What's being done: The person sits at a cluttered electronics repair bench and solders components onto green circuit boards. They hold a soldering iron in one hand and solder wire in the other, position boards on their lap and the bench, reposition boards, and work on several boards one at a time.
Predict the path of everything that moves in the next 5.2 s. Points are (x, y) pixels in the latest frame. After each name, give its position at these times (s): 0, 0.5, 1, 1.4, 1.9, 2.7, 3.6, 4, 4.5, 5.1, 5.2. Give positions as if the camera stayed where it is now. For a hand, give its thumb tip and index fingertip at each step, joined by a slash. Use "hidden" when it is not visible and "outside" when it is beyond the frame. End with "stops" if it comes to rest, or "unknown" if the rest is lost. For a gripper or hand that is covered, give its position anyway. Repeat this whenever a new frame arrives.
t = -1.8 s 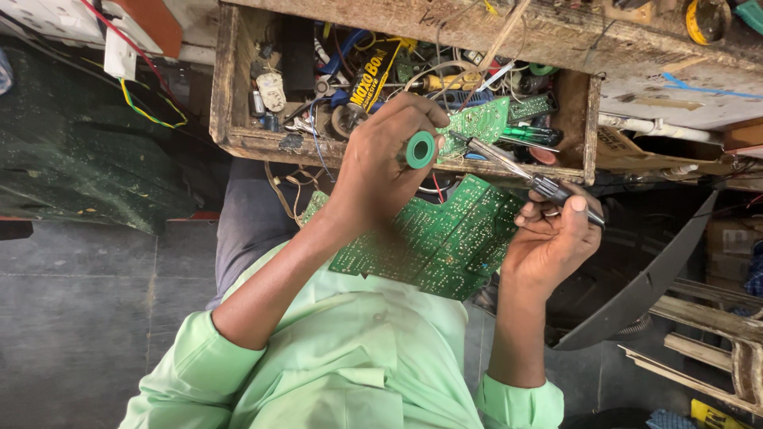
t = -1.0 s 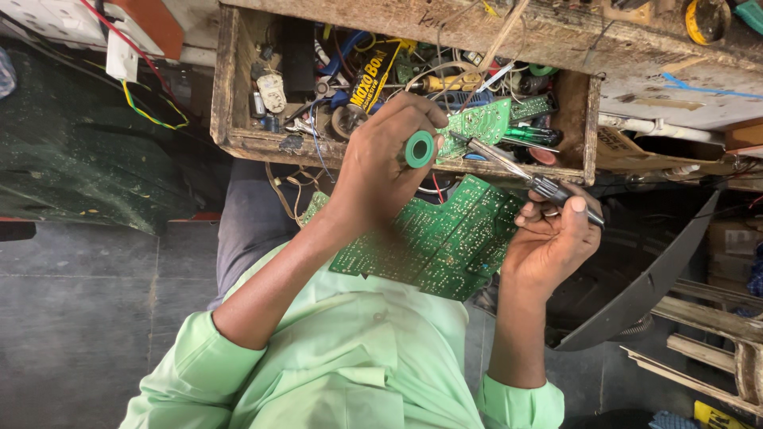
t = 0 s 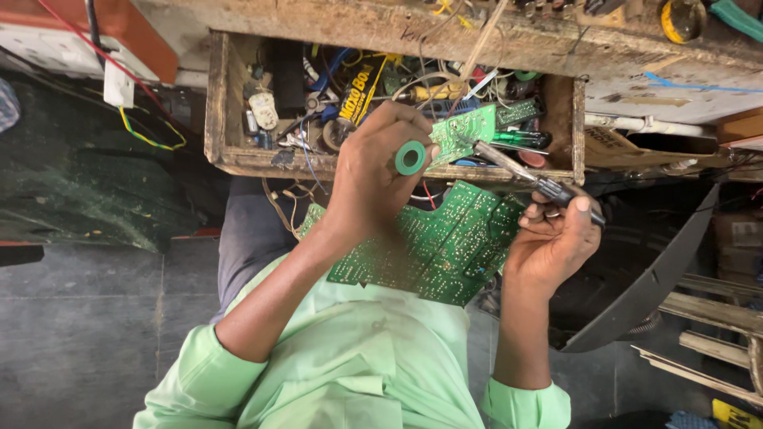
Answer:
black-handled soldering iron: (544, 185) (532, 182) (522, 183) (522, 182) (522, 182) (521, 181) (702, 136) outside outside hidden hidden
green solder wire spool: (410, 158) (409, 156) (407, 156) (409, 157) (410, 157) (407, 156) (372, 155) (200, 84) (255, 99) (294, 141) (294, 141)
small green circuit board: (463, 133) (454, 133) (452, 133) (452, 133) (451, 131) (448, 130) (425, 139) (429, 133) (429, 133) hidden hidden
left hand: (433, 151)/(425, 145) (431, 148)/(425, 139) (430, 149)/(425, 140) (431, 148)/(424, 139) (432, 148)/(422, 141) (431, 147)/(422, 140) (412, 152)/(404, 139) (238, 86)/(220, 76) (289, 119)/(253, 79) (397, 355)/(413, 313) (410, 346)/(425, 307)
right hand: (586, 202)/(565, 192) (575, 200)/(551, 190) (564, 199)/(546, 187) (566, 198)/(546, 188) (565, 199)/(544, 187) (565, 197)/(546, 185) (731, 176)/(706, 161) outside outside (737, 83)/(744, 83) (719, 83)/(730, 80)

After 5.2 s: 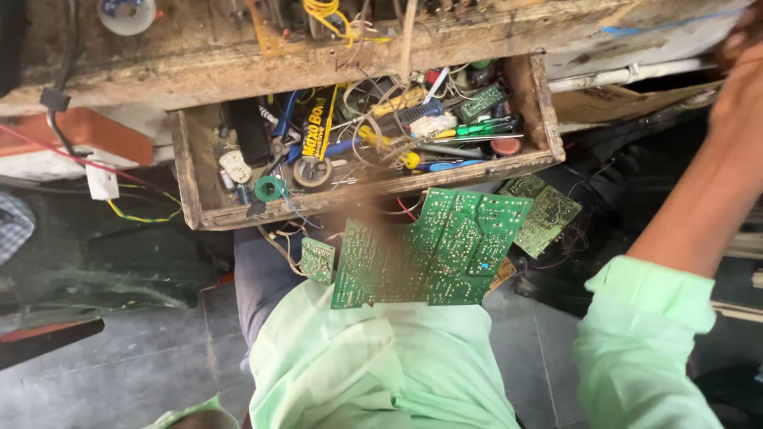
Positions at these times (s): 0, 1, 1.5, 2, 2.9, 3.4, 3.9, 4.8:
small green circuit board: hidden (411, 149) (400, 154) (396, 158) (402, 164) (409, 157) (401, 158) (402, 160)
metal tweezers: hidden (557, 158) (488, 197) (466, 128) (439, 129) (455, 147) (451, 206) (450, 208)
left hand: (400, 369)/(406, 329) (364, 158)/(358, 149) (358, 133)/(348, 126) (365, 139)/(362, 117) (367, 133)/(362, 114) (374, 144)/(370, 115) (372, 144)/(376, 120) (374, 146)/(378, 121)
right hand: (699, 11)/(712, 4) (534, 169)/(544, 148) (476, 208)/(489, 190) (460, 133)/(469, 119) (383, 135)/(385, 120) (411, 143)/(406, 124) (415, 176)/(410, 168) (420, 173)/(409, 163)

